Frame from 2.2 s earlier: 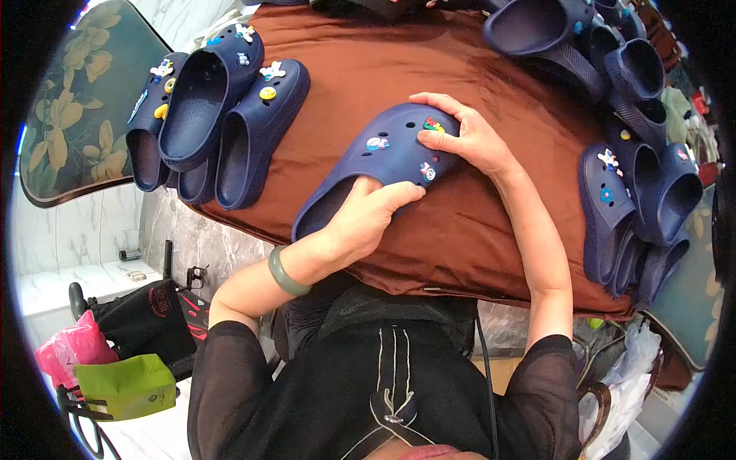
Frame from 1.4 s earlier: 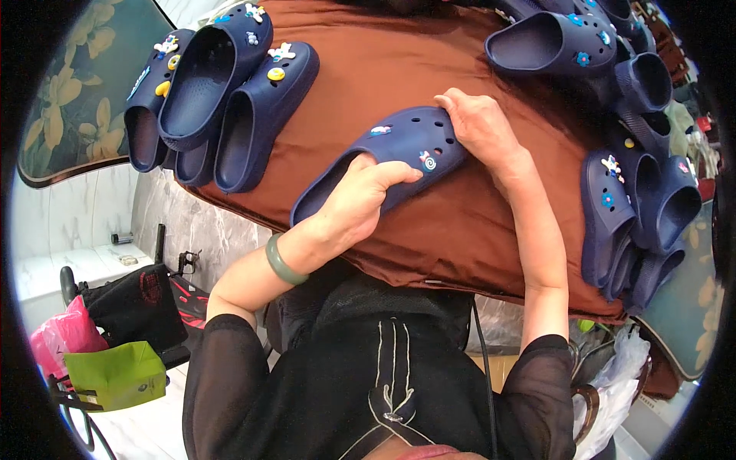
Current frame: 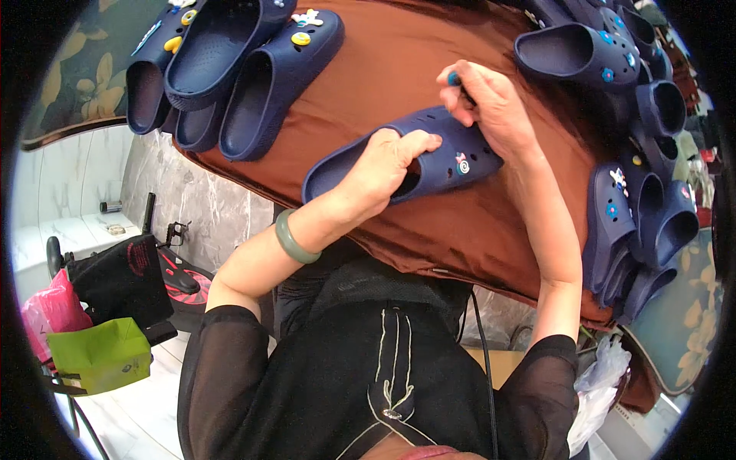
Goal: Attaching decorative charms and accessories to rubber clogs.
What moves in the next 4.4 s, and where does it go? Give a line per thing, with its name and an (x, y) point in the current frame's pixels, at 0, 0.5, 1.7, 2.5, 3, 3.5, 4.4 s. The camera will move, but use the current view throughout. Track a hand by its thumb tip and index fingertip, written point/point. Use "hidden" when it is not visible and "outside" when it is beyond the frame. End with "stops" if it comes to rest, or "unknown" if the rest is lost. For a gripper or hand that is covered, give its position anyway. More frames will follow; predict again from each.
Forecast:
navy clog with lettering and lollipop charms: (403, 159) (400, 156) (407, 150) (416, 155) (408, 157) (428, 149) (404, 155)
navy clog with white and blue charms: (224, 44) (224, 44) (224, 44) (224, 44) (224, 44) (224, 44) (239, 17)
blue and white cartoon charm: (453, 79) hidden hidden hidden hidden (536, 138) hidden
left hand: (434, 140)/(444, 149) (423, 141)/(436, 141) (412, 122)/(432, 125) (434, 153)/(447, 142) (445, 180)/(450, 155) (462, 204)/(455, 177) outside/(247, 21)
right hand: (461, 66)/(441, 84) (465, 158)/(476, 140) (552, 122)/(539, 114) (536, 124)/(529, 115) (507, 127)/(495, 123) (525, 138)/(525, 125) (510, 125)/(509, 116)

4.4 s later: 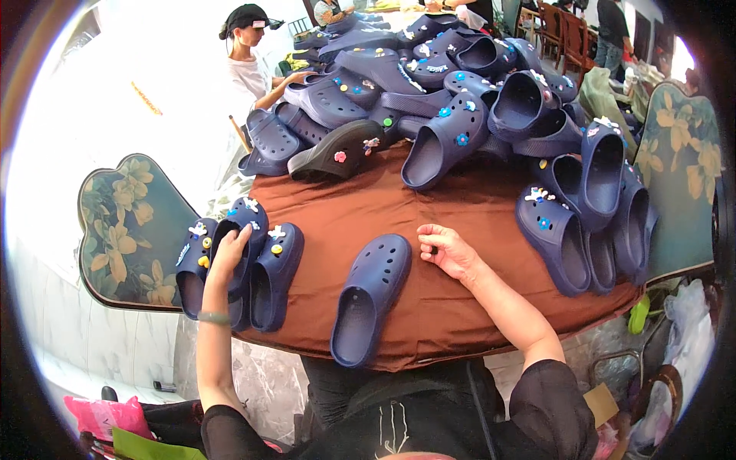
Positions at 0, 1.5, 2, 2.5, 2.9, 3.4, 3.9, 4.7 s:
navy clog with lettering and lollipop charms: (370, 297) (370, 297) (372, 294) (373, 291) (376, 301) (378, 307) (383, 311) (385, 310)
navy clog with white and blue charms: (238, 239) (333, 221) (333, 227) stops
blue and white cartoon charm: hidden hidden (444, 236) (442, 241) (441, 246) (435, 253) stops
left hand: (248, 227)/(244, 241) (342, 251)/(336, 238) (349, 307)/(340, 281) (370, 287)/(383, 281) (376, 281)/(388, 279) (368, 288)/(380, 275) (378, 297)/(387, 291) (381, 296)/(393, 286)
right hand: (423, 237)/(420, 231) (445, 215)/(436, 224) (440, 238)/(438, 230) (428, 259)/(431, 254) (436, 249)/(438, 245) (459, 244)/(458, 239) (469, 264)/(462, 249) (463, 230)/(461, 226)

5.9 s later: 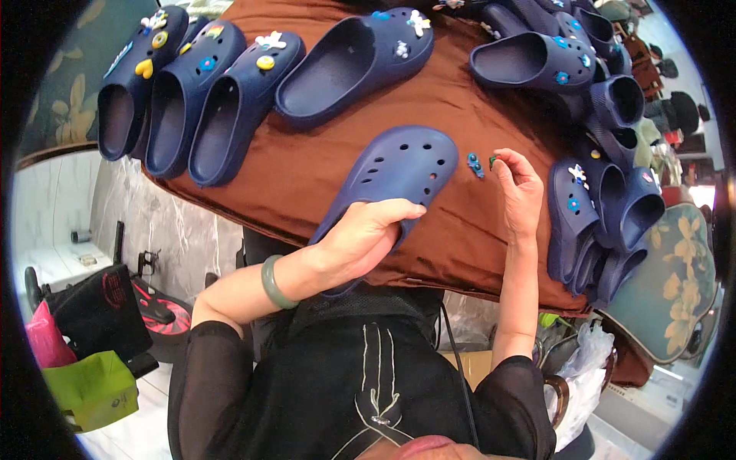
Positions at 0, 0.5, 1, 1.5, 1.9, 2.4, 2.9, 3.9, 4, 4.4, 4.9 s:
multicolored lettering charm: (492, 163) (422, 151) hidden hidden hidden hidden (414, 146) stops
swirl lollipop charm: (478, 171) (478, 171) (478, 171) (478, 171) (476, 172) (474, 173) (472, 174) (426, 187) (423, 183) (423, 187) (418, 188)
left hand: (415, 203)/(422, 195) (417, 215)/(423, 198) (406, 211)/(413, 200) (409, 209)/(417, 196) (412, 231)/(415, 224) (419, 215)/(417, 228) (409, 213)/(416, 206) (414, 241)/(420, 214) (413, 241)/(420, 212) (411, 235)/(419, 203) (410, 240)/(416, 212)
right hand: (496, 161)/(496, 151) (429, 151)/(429, 144) (408, 160)/(400, 133) (415, 158)/(413, 136) (411, 166)/(410, 143) (421, 155)/(416, 136) (472, 168)/(473, 152) (427, 198)/(432, 188) (427, 195)/(432, 184) (428, 201)/(427, 189) (427, 221)/(418, 193)

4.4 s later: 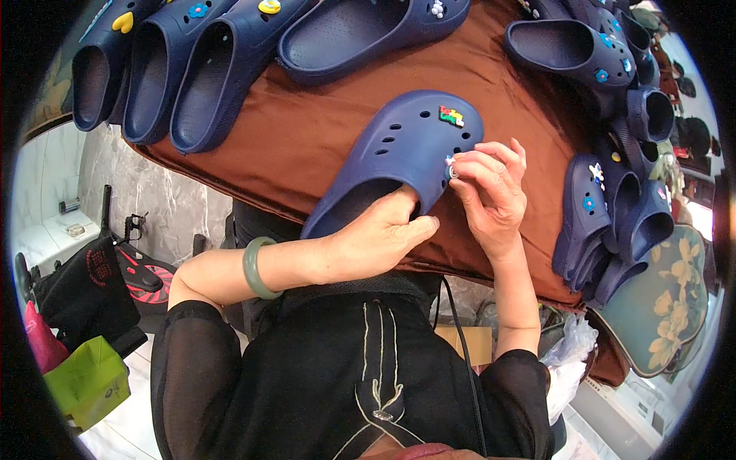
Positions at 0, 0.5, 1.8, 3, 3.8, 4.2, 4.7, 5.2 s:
navy clog with lettering and lollipop charms: (394, 171) (392, 176) (414, 154) (413, 159) (416, 174) (432, 178) (437, 164) (404, 154)
multicolored lettering charm: (451, 116) (447, 122) (470, 121) (472, 125) (472, 140) (484, 138) (503, 148) (481, 127)
blue and white cartoon charm: (501, 148) (501, 148) (508, 121) (512, 122) (505, 120) stops
swirl lollipop charm: (452, 167) (445, 167) (469, 161) (470, 166) (470, 185) (491, 185) (497, 206) (480, 174)
left hand: (433, 220)/(442, 182) (430, 224)/(437, 191) (423, 222)/(404, 189) (428, 224)/(416, 186) (428, 245)/(420, 203) (421, 160)/(440, 156) (416, 184)/(434, 164) (415, 155)/(424, 137)
right hand: (451, 181)/(454, 169) (448, 202)/(443, 172) (501, 122)/(506, 111) (511, 121)/(510, 109) (510, 122)/(506, 112) (504, 124)/(502, 115) stops

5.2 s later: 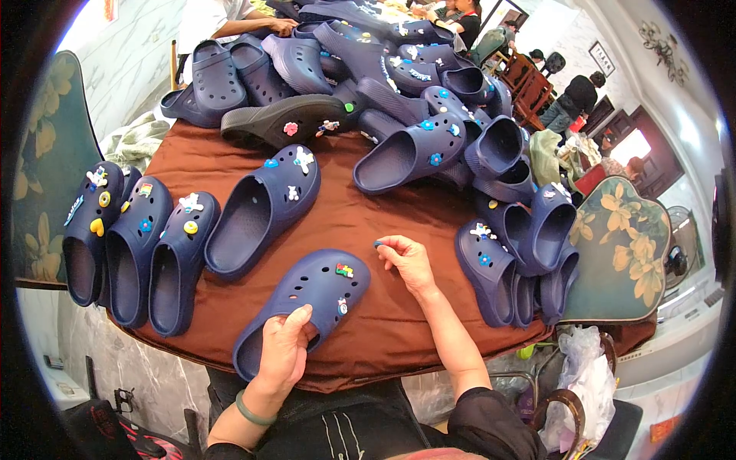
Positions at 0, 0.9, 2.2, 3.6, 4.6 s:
navy clog with lettering and lollipop charms: (301, 310) (291, 323) (291, 326) (296, 326) (294, 317)
blue and white cartoon charm: (378, 245) (337, 270) (315, 307) (326, 303) hidden
left hand: (307, 309)/(311, 295) (334, 319)/(333, 298) (335, 333)/(327, 298) (344, 332)/(342, 310) (336, 326)/(340, 315)
right hand: (379, 247)/(377, 242) (347, 274)/(341, 262) (336, 320)/(319, 308) (341, 311)/(329, 301) (337, 317)/(318, 307)

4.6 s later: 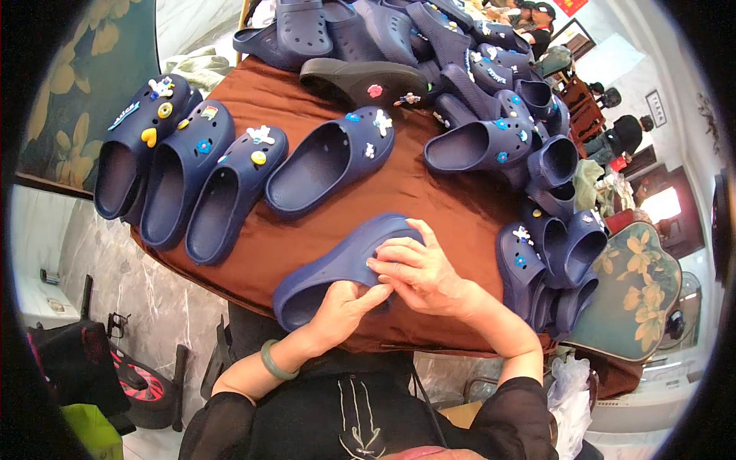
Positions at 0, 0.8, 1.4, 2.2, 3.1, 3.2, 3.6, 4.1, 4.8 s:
navy clog with lettering and lollipop charms: (345, 270) (339, 251) (327, 258) (327, 259) (327, 255) (341, 235) (436, 218) (575, 203) (559, 218)
navy clog with white and blue charms: (330, 160) (330, 160) (330, 160) (330, 160) (330, 160) (330, 160) (330, 160) (330, 160) (347, 204)
multicolored lettering charm: hidden (387, 216) (379, 224) (381, 226) (376, 221) (372, 189) (470, 162) hidden hidden
blue and white cartoon charm: hidden (330, 229) (323, 235) (324, 235) (319, 231) (315, 215) (429, 221) hidden hidden
swirl lollipop charm: hidden (377, 251) (369, 257) (368, 258) (363, 253) (359, 224) (483, 204) hidden hidden
left hand: (386, 286)/(388, 277) (326, 234)/(343, 230) (318, 243)/(326, 243) unknown
right hand: (389, 278)/(375, 264) (445, 218)/(441, 215) (390, 225)/(386, 205) (366, 229)/(358, 208) (393, 222)/(392, 195) (405, 238)/(408, 208) (443, 276)/(476, 241) (581, 218)/(601, 203) (476, 206)/(484, 177)

